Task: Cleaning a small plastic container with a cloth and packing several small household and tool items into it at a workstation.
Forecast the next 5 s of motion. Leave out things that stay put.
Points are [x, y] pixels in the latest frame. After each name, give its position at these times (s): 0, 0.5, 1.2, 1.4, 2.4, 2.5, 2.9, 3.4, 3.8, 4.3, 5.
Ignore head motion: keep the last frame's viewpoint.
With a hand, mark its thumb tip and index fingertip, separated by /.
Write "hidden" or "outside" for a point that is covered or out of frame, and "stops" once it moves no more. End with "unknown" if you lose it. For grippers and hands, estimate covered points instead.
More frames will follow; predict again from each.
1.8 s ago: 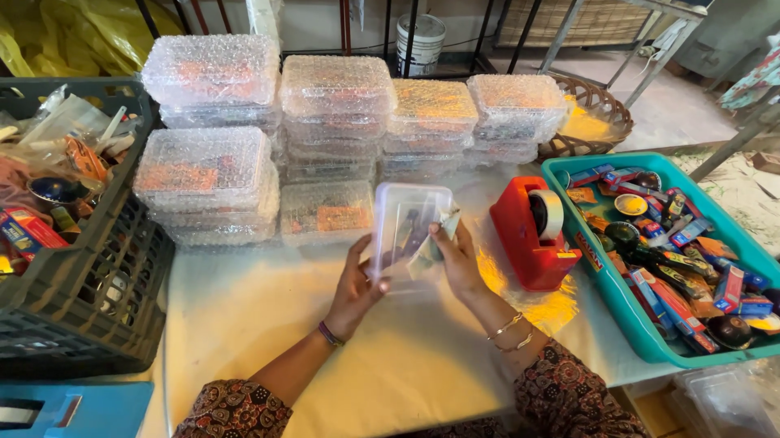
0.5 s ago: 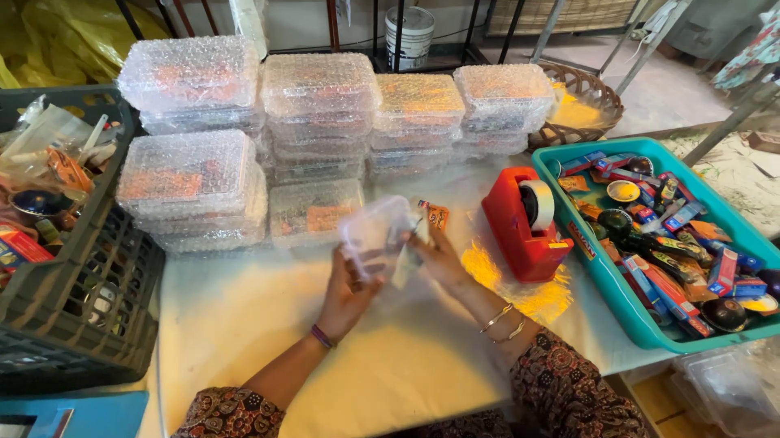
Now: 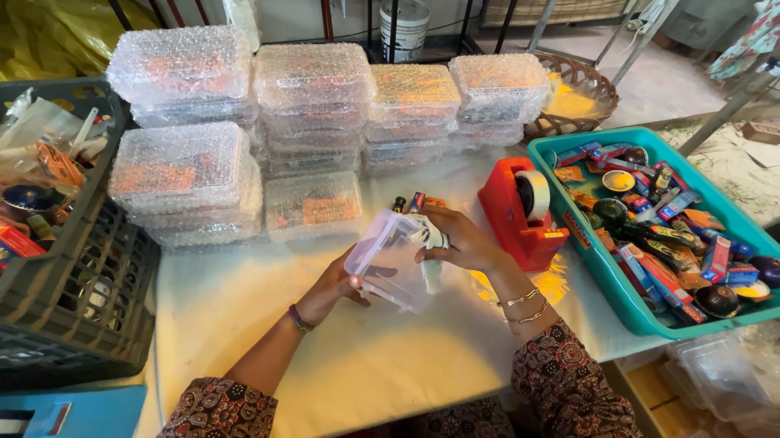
clear plastic container: [394, 260] [376, 246] [380, 236] [371, 237] [366, 242] [366, 241] [364, 242] [365, 249] [374, 249] stops
small whitish cloth: [430, 249] [396, 233] [380, 250] [395, 222] [397, 217] [387, 250] [398, 218] [397, 238] [373, 260] [375, 258] [403, 224]
left hand: [359, 277]/[376, 243] [381, 285]/[369, 247] [378, 284]/[362, 231] [370, 277]/[357, 229] [346, 263]/[346, 231] [346, 263]/[347, 233] [346, 257]/[346, 225] [351, 259]/[351, 231] [350, 259]/[355, 236] [354, 262]/[359, 238] [356, 265]/[357, 234]
right hand: [415, 260]/[409, 218] [389, 257]/[388, 207] [382, 259]/[368, 224] [398, 240]/[393, 201] [397, 238]/[395, 205] [383, 261]/[377, 229] [391, 242]/[392, 206] [391, 245]/[391, 208] [374, 272]/[363, 233] [373, 273]/[369, 231] [397, 236]/[400, 196]

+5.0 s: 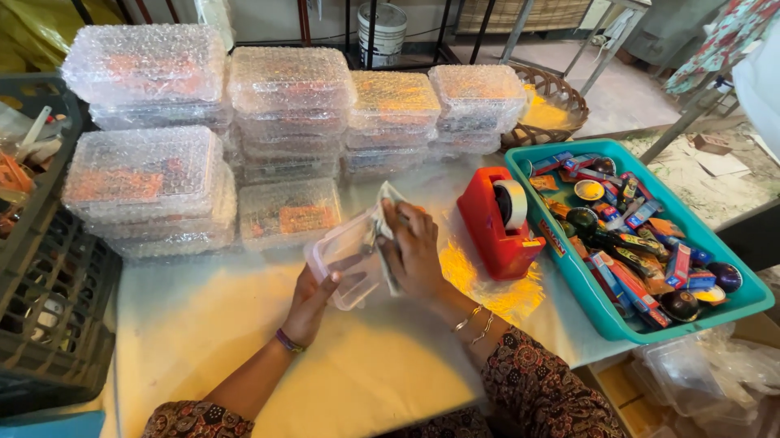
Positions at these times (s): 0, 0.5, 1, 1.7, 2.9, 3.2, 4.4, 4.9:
clear plastic container: [353, 257] [321, 244] [325, 247] [344, 261] [361, 275] [353, 252] [332, 233] [323, 242]
small whitish cloth: [385, 231] [378, 252] [378, 253] [385, 245] [369, 267] [394, 236] [377, 267] [374, 269]
left hand: [337, 274]/[338, 241] [299, 264]/[296, 232] [300, 262]/[297, 231] [310, 268]/[320, 238] [365, 298]/[351, 264] [353, 284]/[332, 255] [338, 267]/[321, 245] [326, 265]/[311, 243]
right hand: [380, 243]/[383, 203] [377, 240]/[377, 232] [378, 239]/[381, 244] [395, 230]/[378, 232] [380, 285]/[375, 246] [400, 247]/[398, 217] [379, 252]/[371, 233] [373, 255]/[364, 240]

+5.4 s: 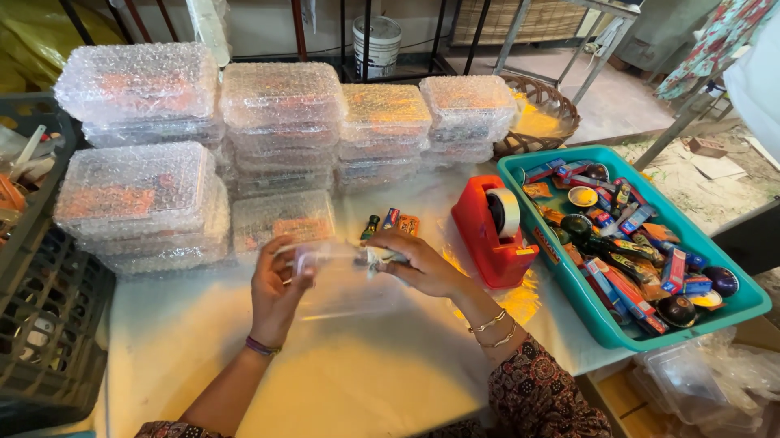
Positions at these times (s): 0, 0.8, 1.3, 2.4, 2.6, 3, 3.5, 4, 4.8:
clear plastic container: [345, 279] [363, 284] [362, 285] [337, 238] [367, 257] [339, 244] [381, 338] [384, 333] [347, 289]
small whitish cloth: [379, 257] [396, 236] [394, 233] [378, 258] [406, 258] [386, 267] [400, 248] [424, 205] [438, 212]
small clear plastic bag: [490, 294] [490, 294] [490, 294] [490, 294] [490, 294] [490, 294] [490, 294] [490, 294] [471, 282]
left hand: [311, 270]/[295, 240] [321, 275]/[320, 255] [323, 275]/[319, 258] [323, 276]/[293, 236] [343, 288]/[321, 243] [330, 282]/[293, 240] [343, 294]/[346, 269] [396, 389]/[396, 316] [340, 325]/[361, 301]
right hand: [379, 264]/[369, 237] [414, 219]/[389, 215] [413, 222]/[387, 221] [389, 251]/[375, 224] [411, 233]/[387, 220] [378, 252]/[372, 235] [385, 241]/[388, 238] [424, 217]/[431, 209] [476, 300]/[481, 298]

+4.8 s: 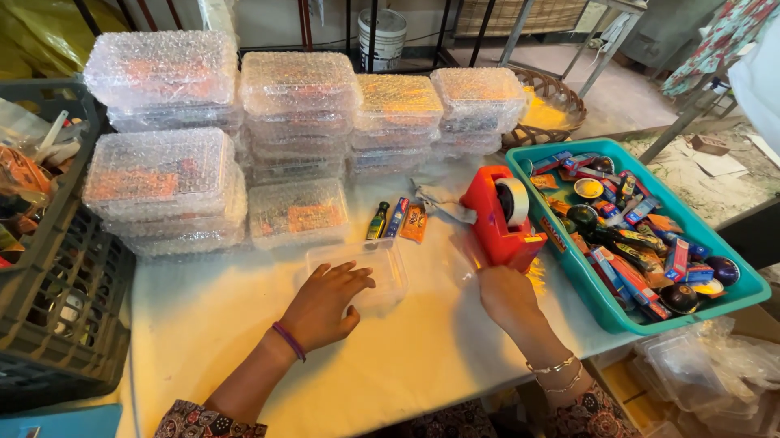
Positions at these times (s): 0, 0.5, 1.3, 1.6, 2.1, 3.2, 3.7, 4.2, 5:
clear plastic container: [355, 275] [198, 313] stops
small clear plastic bag: [478, 268] [486, 280] [477, 285] [462, 281] [375, 264] [391, 268] [383, 280] [374, 271] [362, 268]
small blue and red toothpaste box: [396, 218] [396, 218] [396, 218] [396, 218] [396, 218] [396, 218] [396, 220] [403, 210] [389, 237]
left hand: [348, 309]/[369, 286] [350, 311]/[370, 285] [462, 312]/[469, 300] [442, 293]/[455, 270] [360, 229]/[351, 225] [340, 262]/[336, 240] [372, 272]/[366, 264] [357, 268]/[353, 263] [364, 257]/[354, 262]
right hand: [480, 288]/[485, 286] [488, 263]/[496, 267] [479, 279]/[484, 260] [473, 283]/[479, 270] [384, 275]/[391, 194] [375, 247]/[386, 251] [407, 234]/[394, 211] [402, 216]/[407, 205] [391, 253]/[389, 236]

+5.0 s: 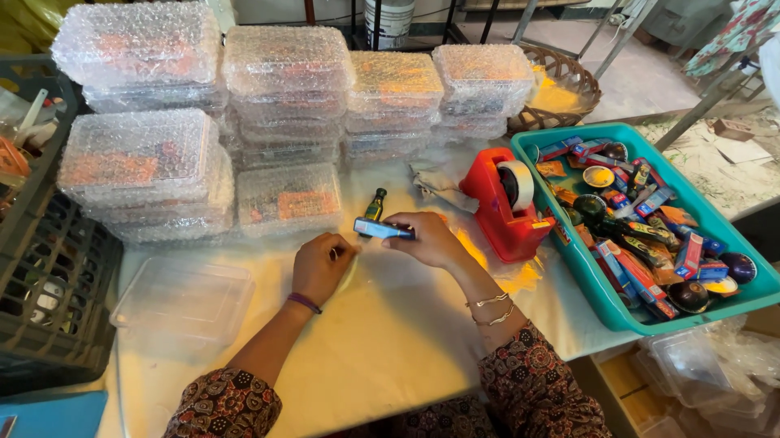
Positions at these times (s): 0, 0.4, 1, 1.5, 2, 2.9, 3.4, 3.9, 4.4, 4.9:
small clear plastic bag: [347, 265] [343, 263] [345, 265] [343, 267] [338, 271] [328, 275] [332, 272] [336, 270] stops
small blue and red toothpaste box: [384, 229] [388, 227] [383, 253] [368, 267] [350, 282] [316, 291] [328, 290] [328, 290] [329, 284] [330, 283]
small dark bottle with green cap: [373, 208] [373, 208] [373, 208] [373, 208] [373, 208] [373, 208] [370, 218] [388, 223] [389, 246] [388, 255]
left hand: [357, 249]/[348, 254] [345, 239]/[342, 246] [354, 241]/[348, 240] [355, 242]/[349, 241] [358, 246]/[351, 245] [357, 249]/[352, 247] [321, 263]/[321, 248] [340, 271]/[331, 260] [333, 246]/[323, 250] [336, 245]/[326, 249]
right hand: [386, 245]/[384, 227] [393, 235]/[389, 224] [389, 257]/[386, 248] [395, 265]/[391, 246] [381, 280]/[373, 268] [383, 277]/[371, 261] [392, 245]/[365, 219] [387, 228]/[382, 210] [412, 248]/[410, 242] [410, 249]/[408, 249]

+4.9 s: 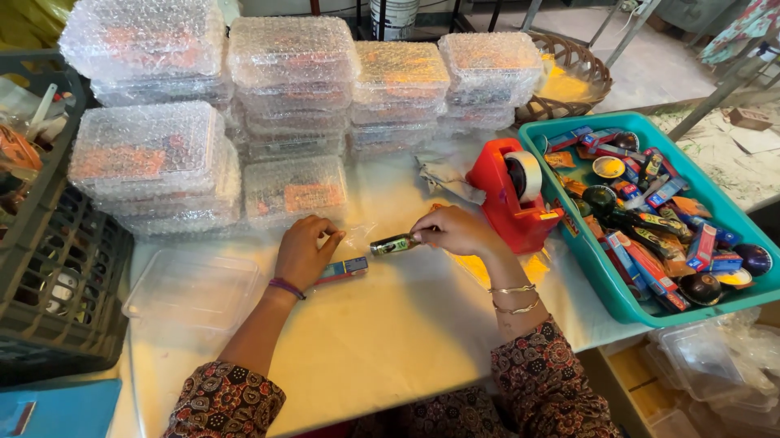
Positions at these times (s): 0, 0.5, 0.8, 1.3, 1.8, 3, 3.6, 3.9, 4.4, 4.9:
small clear plastic bag: [341, 254] [343, 252] [343, 253] [343, 255] [345, 263] stops
small dark bottle with green cap: [395, 245] [361, 247] [349, 249] [345, 253] [343, 267] stops
small orange sachet: [438, 212] [438, 212] [438, 212] [438, 212] [438, 212] [411, 237] [398, 230] [408, 239] [404, 254] [391, 231]
left hand: [343, 234]/[333, 238] [344, 236]/[334, 240] [343, 238]/[334, 240] [341, 233]/[332, 235] [344, 236]/[335, 239] [348, 246]/[340, 247] [349, 256]/[344, 246] [348, 251]/[343, 250] [341, 239]/[337, 238] [344, 240]/[342, 239]
right hand: [417, 238]/[415, 238] [383, 252]/[386, 235] [373, 251]/[377, 221] [365, 258]/[355, 209] [383, 253]/[364, 225] [421, 249]/[417, 234] [407, 244]/[403, 223] [417, 251]/[414, 232] [413, 262]/[407, 246] [397, 240]/[397, 224]

